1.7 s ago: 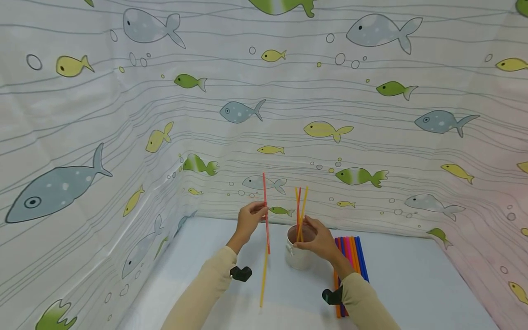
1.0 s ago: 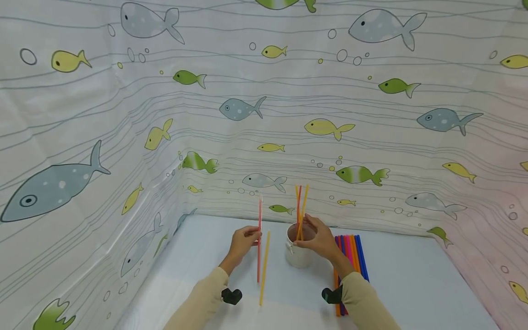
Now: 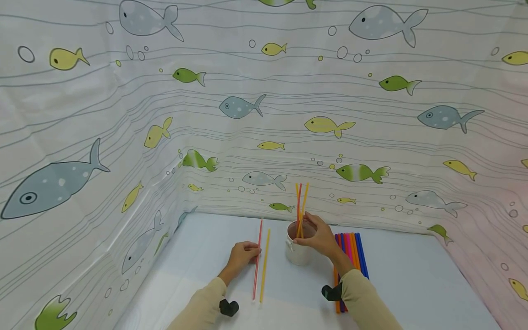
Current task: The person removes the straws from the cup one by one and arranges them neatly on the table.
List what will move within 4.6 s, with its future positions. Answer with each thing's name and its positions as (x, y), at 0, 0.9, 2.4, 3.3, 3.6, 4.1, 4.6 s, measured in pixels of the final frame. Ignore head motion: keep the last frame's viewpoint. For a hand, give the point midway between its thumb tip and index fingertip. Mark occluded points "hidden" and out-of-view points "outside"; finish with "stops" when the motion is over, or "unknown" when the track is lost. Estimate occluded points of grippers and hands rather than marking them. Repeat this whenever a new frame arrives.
red straw: (257, 259) (257, 261) (263, 265) (268, 272) stops
left hand: (255, 250) (256, 254) (257, 238) (288, 211) (294, 211) stops

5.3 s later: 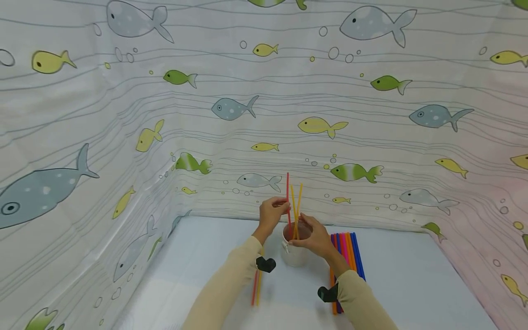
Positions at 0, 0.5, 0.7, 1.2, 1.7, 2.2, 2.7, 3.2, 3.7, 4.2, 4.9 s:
red straw: (289, 205) (283, 197) (279, 195) (266, 199) (256, 222) (252, 236) (252, 252) (249, 260) (247, 264) (247, 264) (258, 239)
left hand: (285, 202) (277, 189) (274, 187) (260, 189) (251, 208) (248, 223) (249, 238) (247, 246) stops

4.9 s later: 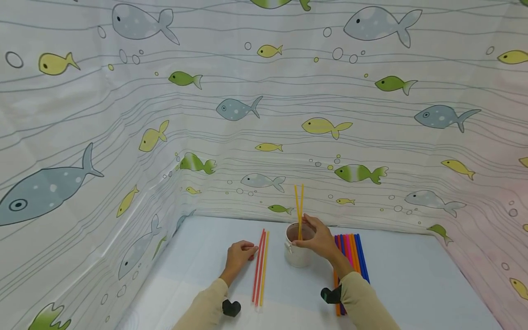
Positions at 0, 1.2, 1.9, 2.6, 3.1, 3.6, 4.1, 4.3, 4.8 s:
yellow straw: (302, 213) (302, 213) (301, 213) (300, 211) (295, 207) (293, 203) (284, 197) (279, 196) (265, 210)
left hand: (251, 248) (289, 216) (297, 221) (295, 217) (291, 213) (289, 202) (280, 195) (276, 195) (262, 209)

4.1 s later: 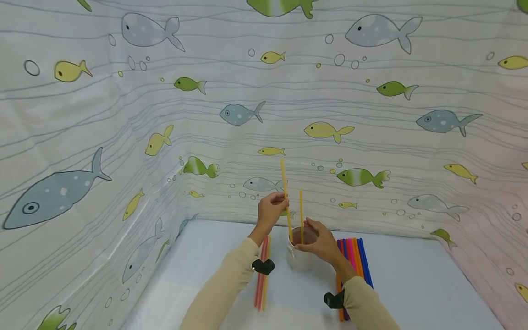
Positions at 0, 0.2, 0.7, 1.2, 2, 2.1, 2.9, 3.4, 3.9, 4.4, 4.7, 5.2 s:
yellow straw: (287, 201) (282, 200) (268, 213) (259, 236) (252, 259) (253, 259) (255, 263) stops
left hand: (283, 198) (278, 198) (265, 212) (255, 232) (250, 253) (250, 254) (251, 256) (251, 256) (251, 251) (262, 237) (265, 236) (276, 228)

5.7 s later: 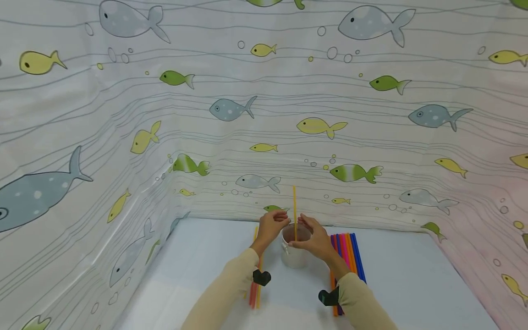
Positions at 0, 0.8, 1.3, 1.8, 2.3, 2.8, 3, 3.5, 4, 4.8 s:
yellow straw: (295, 214) (295, 214) (294, 210) (290, 203) (274, 196) (259, 217) (254, 230) (245, 245) (243, 259) (244, 261)
left hand: (284, 217) (291, 216) (290, 210) (285, 194) (269, 188) (254, 210) (249, 217) (242, 231) (241, 243) (242, 249)

